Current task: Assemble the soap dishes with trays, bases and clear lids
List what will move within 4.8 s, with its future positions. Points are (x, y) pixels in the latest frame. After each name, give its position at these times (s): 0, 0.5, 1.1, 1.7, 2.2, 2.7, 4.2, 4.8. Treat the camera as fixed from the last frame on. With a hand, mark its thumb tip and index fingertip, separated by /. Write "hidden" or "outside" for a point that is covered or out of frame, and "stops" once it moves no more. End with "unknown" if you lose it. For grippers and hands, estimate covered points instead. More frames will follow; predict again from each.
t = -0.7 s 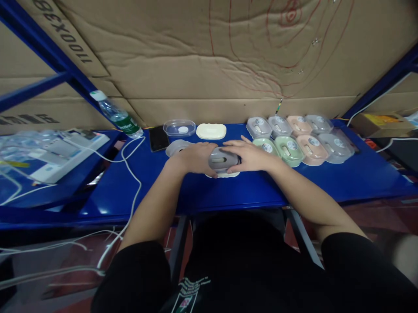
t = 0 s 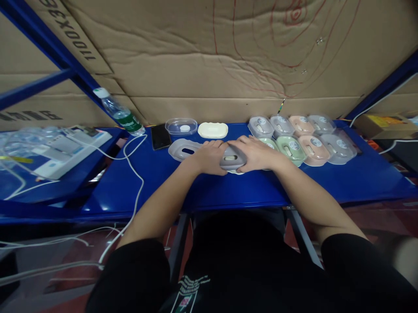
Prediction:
cream soap dish base: (233, 170) (235, 167) (229, 160) (229, 159) (229, 159) (229, 160) hidden hidden
clear lid with sticker: (182, 126) (182, 126) (182, 126) (183, 126) (180, 117) (234, 142) (230, 155) (230, 148)
left hand: (225, 172)/(231, 147) (231, 175)/(233, 147) (212, 133)/(210, 126) (185, 133)/(188, 135) (182, 124)/(182, 121) (228, 131)/(231, 128) (225, 170)/(226, 148) (223, 168)/(227, 140)
right hand: (238, 170)/(226, 144) (242, 170)/(227, 146) (239, 170)/(226, 146) (238, 170)/(226, 149) (238, 171)/(225, 149) (234, 160)/(227, 118) (234, 170)/(229, 144) (239, 151)/(232, 143)

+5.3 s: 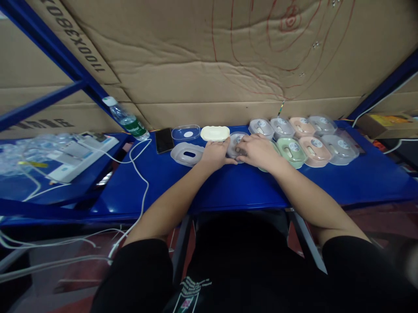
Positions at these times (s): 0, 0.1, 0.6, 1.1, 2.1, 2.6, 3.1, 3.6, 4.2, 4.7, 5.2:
lilac slotted soap tray: (236, 147) (238, 146) (240, 138) (239, 132) stops
lilac slotted soap tray: (187, 154) (187, 154) (187, 154) (187, 154) (187, 154) (182, 155) (199, 149) (220, 142) (215, 159) stops
cream soap dish base: (215, 133) (215, 133) (216, 133) (214, 134) (227, 156) (229, 164) (223, 162) (218, 164) (217, 163) (218, 159) (219, 159)
clear lid with sticker: (236, 143) (239, 142) (240, 135) (239, 129) stops
left hand: (236, 163)/(233, 140) (237, 162)/(234, 142) (226, 147)/(222, 140) (226, 151)/(223, 145) (224, 138)/(225, 142) (210, 153)/(202, 145) (200, 143)/(202, 141) (204, 133)/(208, 128) (210, 155)/(204, 155) (214, 153)/(206, 156) (213, 155)/(208, 155)
right hand: (238, 156)/(238, 151) (241, 152)/(239, 148) (240, 149)/(241, 144) (239, 153)/(241, 144) (236, 146)/(233, 137) (239, 157)/(242, 158) (235, 159)/(237, 161) (228, 159)/(226, 127) (223, 171)/(218, 150) stops

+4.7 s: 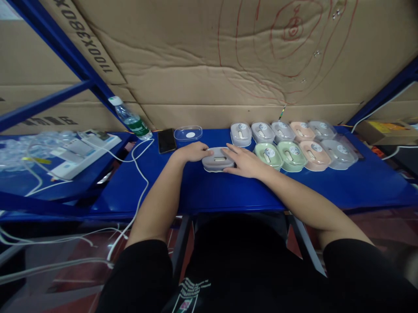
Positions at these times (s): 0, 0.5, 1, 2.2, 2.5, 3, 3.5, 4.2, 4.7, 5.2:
lilac slotted soap tray: (218, 159) (218, 159) (219, 160) (219, 162) (219, 162) (216, 161) (218, 160) (217, 158) (223, 157) (230, 148)
clear lid with sticker: (188, 134) (188, 134) (188, 134) (220, 137) (222, 142) (217, 155) (217, 155) (217, 154) (223, 154) (230, 145)
left hand: (215, 155)/(207, 158) (214, 156)/(209, 156) (212, 145)/(208, 143) (212, 142)/(204, 146) (215, 148)/(216, 146) (211, 164)/(216, 146) (213, 160)/(210, 155) (211, 161)/(211, 147) (216, 157)/(218, 144) (224, 147)/(225, 147)
right hand: (224, 170)/(221, 149) (224, 171)/(221, 151) (225, 173)/(221, 151) (222, 164)/(230, 124) (226, 164)/(230, 125) (224, 169)/(218, 147) (223, 166)/(220, 146) (224, 166)/(221, 147) (220, 172)/(222, 157) (222, 171)/(217, 163)

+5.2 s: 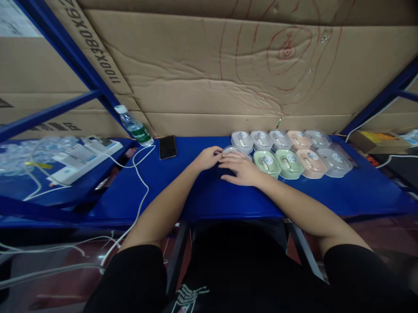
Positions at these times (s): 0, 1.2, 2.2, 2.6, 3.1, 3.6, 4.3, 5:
lilac slotted soap tray: (230, 155) (240, 166) (240, 166) (233, 170) (236, 173) (228, 176) stops
clear lid with sticker: (230, 152) (241, 161) (241, 161) (233, 164) (232, 162) (236, 149) (237, 140) (194, 140)
left hand: (223, 153)/(224, 153) (222, 156)/(220, 151) (217, 157)/(210, 147) (217, 149)/(217, 145) (226, 177)/(233, 153) (228, 154)/(225, 137) (235, 163)/(233, 145) (195, 152)/(193, 144)
right hand: (221, 177)/(216, 169) (245, 148)/(246, 136) (252, 148)/(257, 136) (229, 171)/(231, 158) (229, 176)/(229, 152) (245, 149)/(240, 141) (243, 139)/(246, 130) (233, 160)/(231, 143)

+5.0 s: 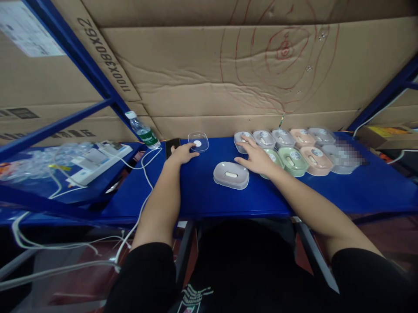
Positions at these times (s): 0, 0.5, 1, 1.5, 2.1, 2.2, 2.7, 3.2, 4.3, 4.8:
lilac slotted soap tray: (231, 175) (231, 175) (231, 175) (229, 175) (230, 168) (230, 168) (229, 152) (229, 142) (241, 132) (241, 133)
cream soap dish base: (231, 175) (231, 175) (231, 175) (231, 175) (232, 169) (233, 168) (233, 164) (232, 159) (215, 150) (209, 144)
clear lid with sticker: (198, 142) (196, 143) (192, 144) stops
left hand: (199, 153)/(197, 146) (201, 154)/(192, 147) (196, 154)/(189, 148) (197, 152)/(185, 148) (225, 152)/(223, 145) (232, 164)/(232, 149) (232, 165)/(227, 135) (231, 155)/(231, 140) (224, 164)/(215, 157) (222, 153)/(214, 149)
right hand: (236, 159)/(234, 144) (236, 161)/(234, 145) (235, 161)/(233, 146) (230, 186)/(222, 164) (235, 180)/(224, 166) (235, 178)/(226, 166) (233, 163)/(228, 152) (235, 155)/(229, 140) (242, 147)/(241, 133) (241, 146)/(242, 133)

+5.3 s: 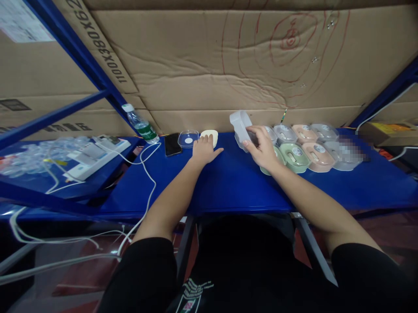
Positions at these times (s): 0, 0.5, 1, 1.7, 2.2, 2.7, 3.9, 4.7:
lilac slotted soap tray: (246, 137) (246, 137) (246, 137) (246, 137) (246, 137) (245, 141) (245, 146) (246, 145)
lilac slotted soap tray: (242, 128) (242, 133) (230, 135) (227, 141) (226, 140) (226, 140) (227, 138) (227, 135)
left hand: (223, 148)/(213, 135) (243, 154)/(243, 144) (223, 147)/(223, 147) (222, 151)/(225, 145) (199, 139)/(182, 128) (184, 152)/(172, 138) (226, 151)/(225, 138) (232, 153)/(236, 138)
right hand: (243, 142)/(242, 129) (252, 129)/(238, 129) (246, 131)/(245, 124) (241, 144)/(240, 135) (242, 154)/(241, 139) (241, 150)/(243, 138) (244, 153)/(244, 143) (252, 132)/(252, 125)

